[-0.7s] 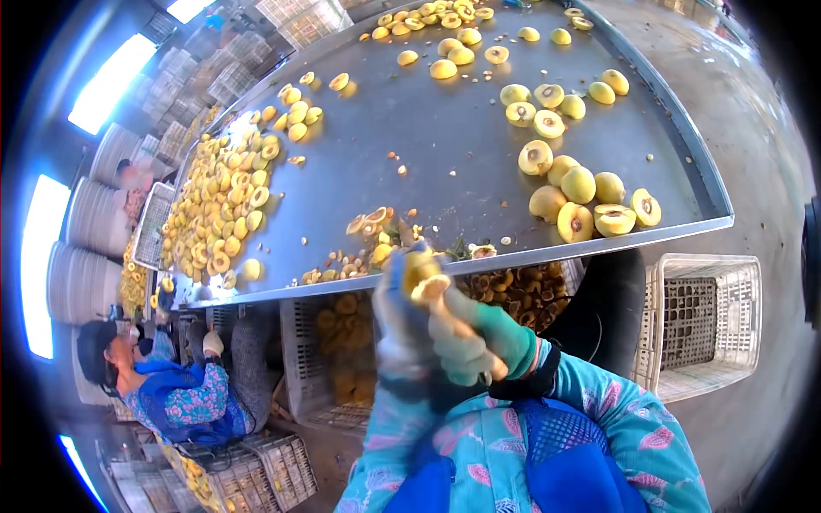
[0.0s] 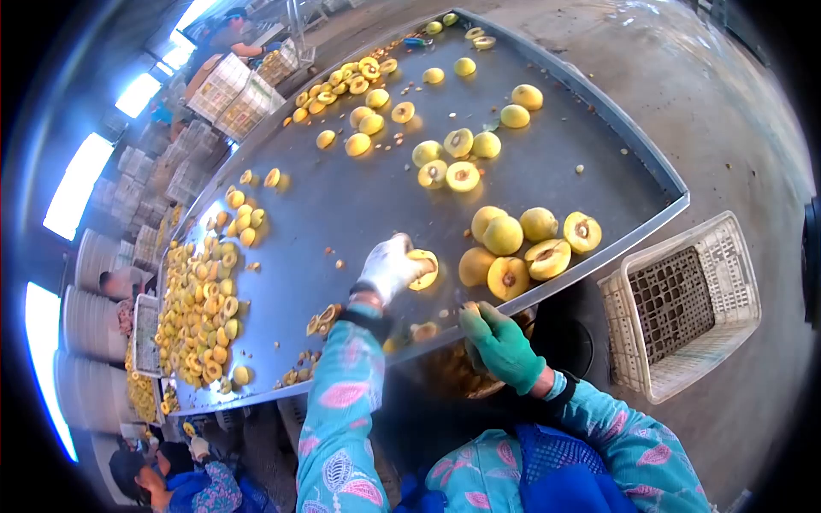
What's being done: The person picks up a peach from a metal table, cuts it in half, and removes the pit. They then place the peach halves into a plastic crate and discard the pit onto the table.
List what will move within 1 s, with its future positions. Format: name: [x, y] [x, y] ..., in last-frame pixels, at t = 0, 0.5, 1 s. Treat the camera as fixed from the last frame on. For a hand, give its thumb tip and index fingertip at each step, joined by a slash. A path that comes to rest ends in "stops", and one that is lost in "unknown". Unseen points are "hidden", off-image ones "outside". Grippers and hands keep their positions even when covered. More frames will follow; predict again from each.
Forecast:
yellow peach half with pit: [422, 269] [392, 346] [416, 359]
wooden-handled pitting knife: [472, 336] [425, 354] hidden
left hand: [429, 260]/[413, 248] [378, 321]/[378, 313] [410, 329]/[413, 325]
right hand: [465, 312]/[462, 324] [411, 347]/[426, 344] [415, 371]/[415, 386]

